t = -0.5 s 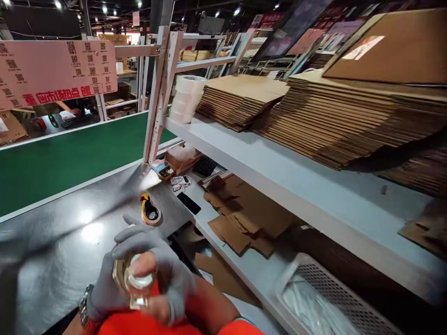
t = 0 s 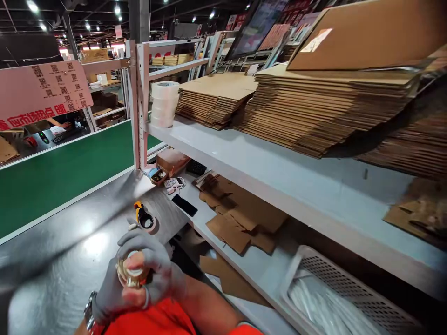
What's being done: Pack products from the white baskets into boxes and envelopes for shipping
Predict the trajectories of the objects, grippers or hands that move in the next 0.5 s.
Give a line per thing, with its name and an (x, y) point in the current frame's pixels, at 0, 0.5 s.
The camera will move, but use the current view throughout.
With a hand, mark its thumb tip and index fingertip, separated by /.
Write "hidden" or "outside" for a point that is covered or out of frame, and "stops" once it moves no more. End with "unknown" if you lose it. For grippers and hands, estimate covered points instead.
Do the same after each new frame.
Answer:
small bottle of amber drink with white cap: (132, 270) (191, 230)
right hand: (124, 313)/(127, 268) (193, 221)/(198, 212)

